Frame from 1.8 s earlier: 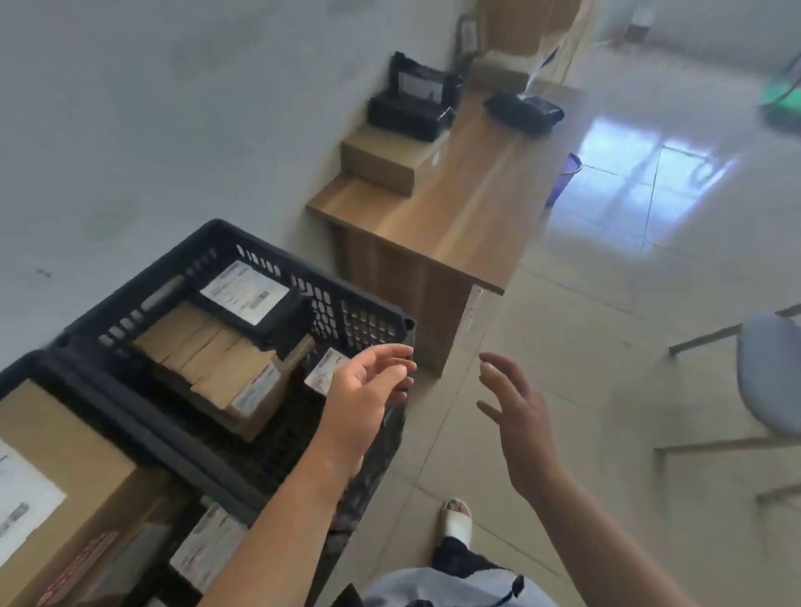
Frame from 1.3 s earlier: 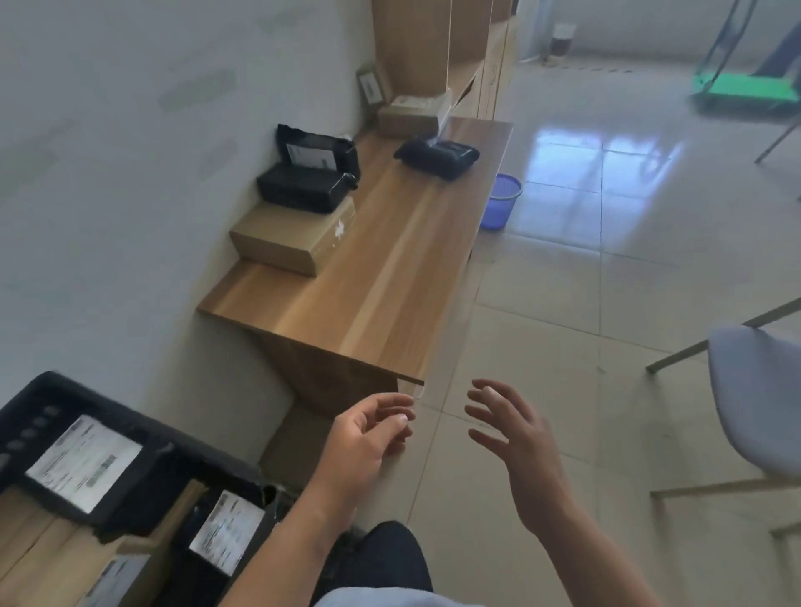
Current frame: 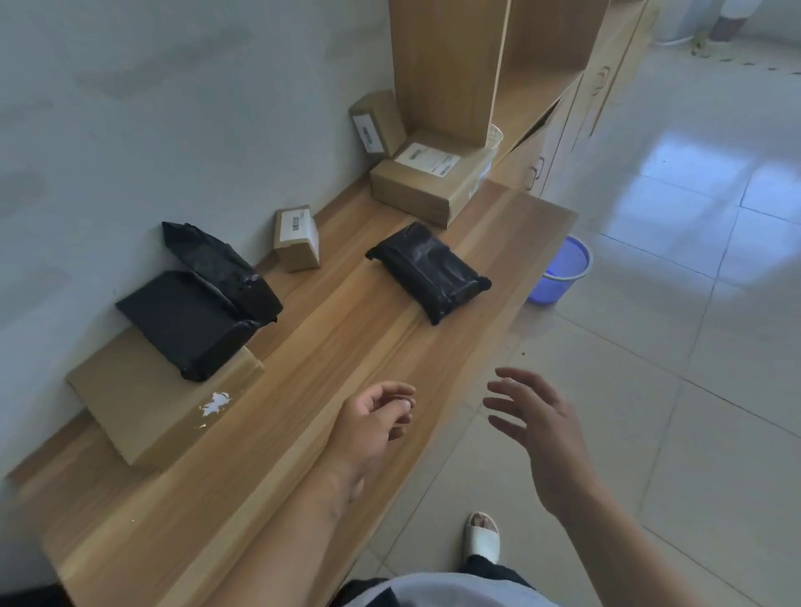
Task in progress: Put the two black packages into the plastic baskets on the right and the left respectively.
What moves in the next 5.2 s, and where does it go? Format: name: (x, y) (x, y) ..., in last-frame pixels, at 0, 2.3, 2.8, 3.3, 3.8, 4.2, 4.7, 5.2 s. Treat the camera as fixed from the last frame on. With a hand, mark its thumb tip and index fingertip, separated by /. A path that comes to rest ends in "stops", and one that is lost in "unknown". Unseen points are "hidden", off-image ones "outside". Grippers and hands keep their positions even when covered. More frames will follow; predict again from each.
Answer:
black plastic package with white label: (428, 270) (496, 261) (517, 263) (548, 364) (603, 518) outside outside outside
left hand: (402, 407)/(413, 397) (558, 263)/(542, 261) (640, 271)/(572, 250) (715, 422)/(616, 394) outside outside unknown
right hand: (504, 383)/(493, 376) (606, 202)/(549, 219) (643, 209)/(582, 209) (717, 323)/(641, 307) outside/(781, 538) outside outside unknown

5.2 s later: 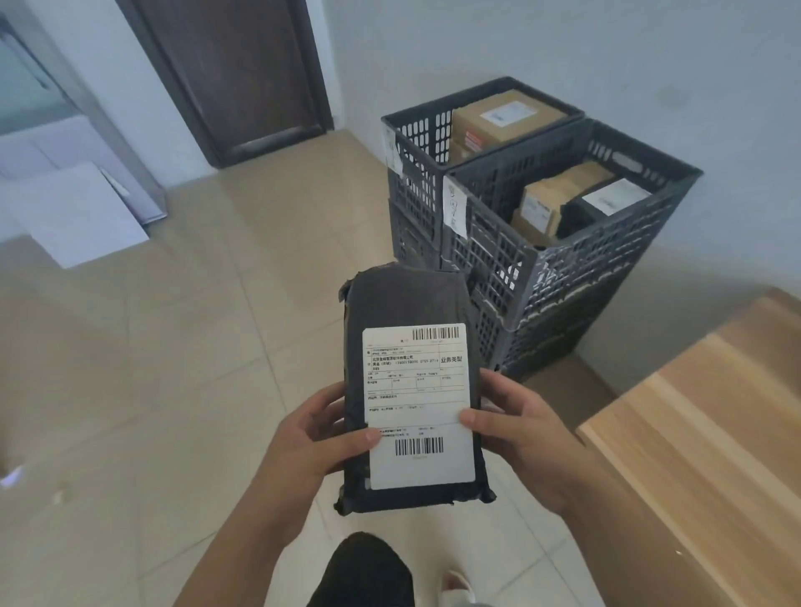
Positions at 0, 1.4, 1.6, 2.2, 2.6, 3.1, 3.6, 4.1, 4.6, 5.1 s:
black plastic package with white label: (412, 388) (404, 101) (413, 94) (437, 135) (440, 139) (447, 142) (456, 128) (475, 122) (472, 110) (475, 125)
left hand: (378, 442)/(366, 386) (389, 97)/(391, 100) (397, 85)/(403, 94) (422, 94)/(428, 95) (423, 121)/(439, 105) (423, 120)/(439, 107) (442, 101)/(452, 93) (467, 115)/(476, 115) stops
right hand: (460, 421)/(451, 376) (421, 108)/(428, 106) (430, 98)/(437, 100) (448, 125)/(448, 137) (447, 129)/(451, 139) (456, 125)/(465, 142) (464, 114)/(478, 116) (480, 111)/(498, 121) (476, 100)/(491, 111) (479, 118)/(489, 127)

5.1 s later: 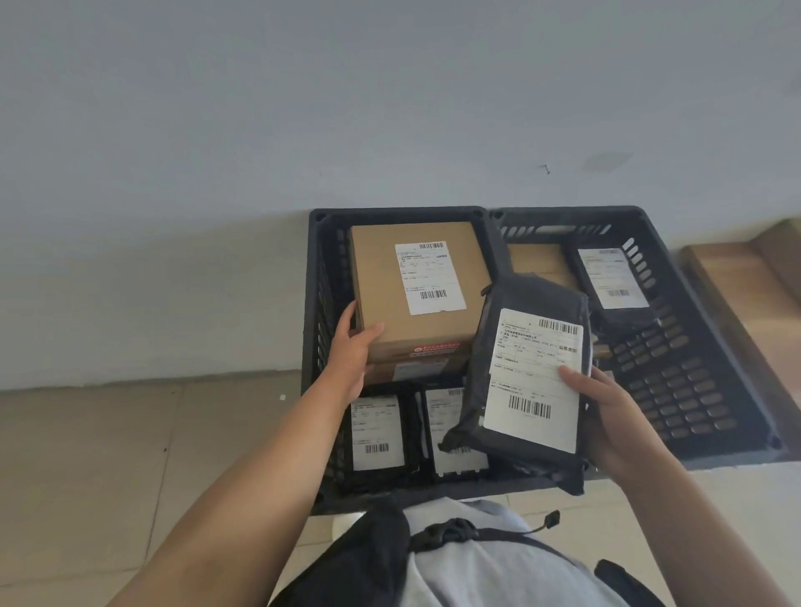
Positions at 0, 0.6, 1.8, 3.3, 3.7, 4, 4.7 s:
black plastic package with white label: (528, 375) (523, 383) (395, 326) (330, 246) (331, 271) (336, 274) (340, 265)
large cardboard box with white label and red sticker: (422, 285) (427, 291) (435, 296) stops
left hand: (384, 325)/(361, 302) (384, 326)/(362, 305) (395, 389)/(354, 334) (322, 416)/(292, 381) (321, 415)/(292, 380) (325, 417)/(295, 379) (340, 377)/(307, 340)
right hand: (557, 375)/(548, 361) (550, 381)/(544, 367) (394, 307)/(384, 249) (344, 272)/(313, 235) (348, 297)/(320, 254) (355, 278)/(355, 273) (440, 315)/(428, 306)

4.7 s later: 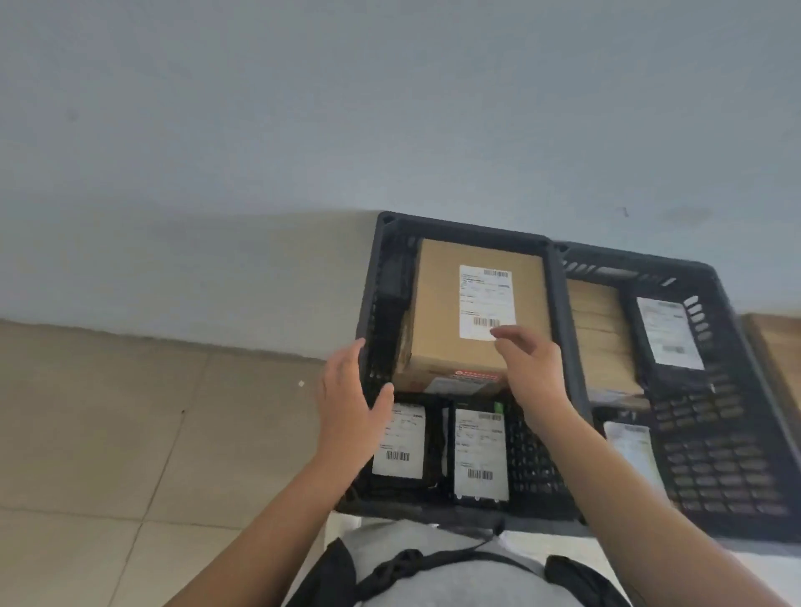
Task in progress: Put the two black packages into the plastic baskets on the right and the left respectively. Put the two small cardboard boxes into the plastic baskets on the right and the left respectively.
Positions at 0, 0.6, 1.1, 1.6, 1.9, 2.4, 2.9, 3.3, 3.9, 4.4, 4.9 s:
left hand: (389, 381)/(363, 338) (710, 523)/(736, 525) outside outside outside outside outside outside outside outside outside
right hand: (499, 339)/(488, 328) outside outside outside outside outside outside outside outside outside outside

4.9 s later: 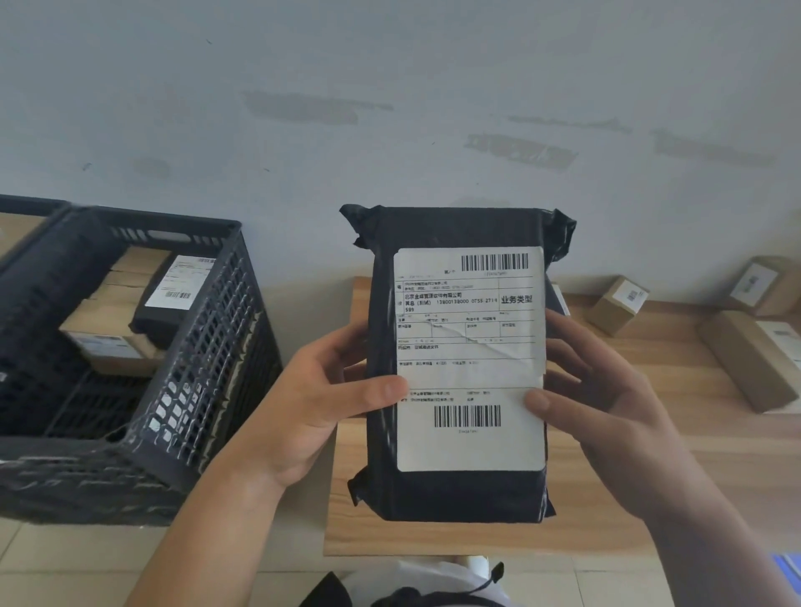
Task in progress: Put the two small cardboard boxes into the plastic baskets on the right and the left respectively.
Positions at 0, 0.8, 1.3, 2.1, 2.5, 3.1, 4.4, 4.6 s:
black plastic package with creased white label: (458, 363) (535, 363) (569, 354) (440, 514) outside outside outside outside
left hand: (406, 382)/(415, 323) (510, 365)/(512, 323) (574, 357)/(553, 323) (445, 578)/(399, 532) outside unknown
right hand: (536, 390)/(524, 308) (622, 381)/(597, 317) (654, 358)/(620, 305) (498, 487)/(443, 430) outside outside outside outside

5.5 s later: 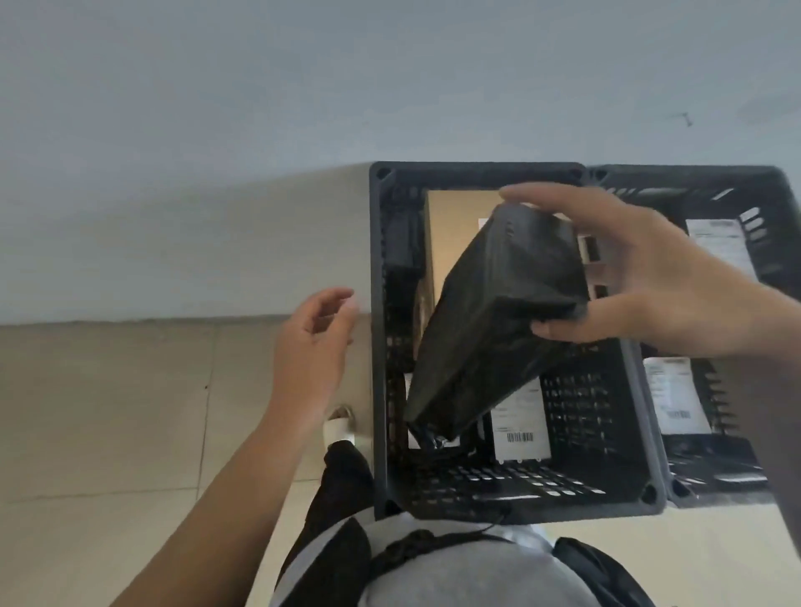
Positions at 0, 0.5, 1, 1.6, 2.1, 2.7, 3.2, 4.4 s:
black plastic package with creased white label: (498, 319) (410, 289) (426, 299) (410, 307) (406, 307) (405, 320) (403, 319) (424, 444)
left hand: (351, 300)/(356, 291) (376, 341)/(376, 312) (372, 342)/(377, 323) (370, 343)/(377, 331) (370, 345)/(375, 337) (370, 343)/(375, 342) (370, 343)/(377, 341) (434, 561)/(452, 548)
right hand: (538, 336)/(504, 196) (434, 317)/(395, 241) (435, 338)/(410, 273) (417, 333)/(397, 286) (421, 349)/(402, 300) (410, 360)/(392, 278) (416, 332)/(401, 272) (543, 560)/(536, 531)

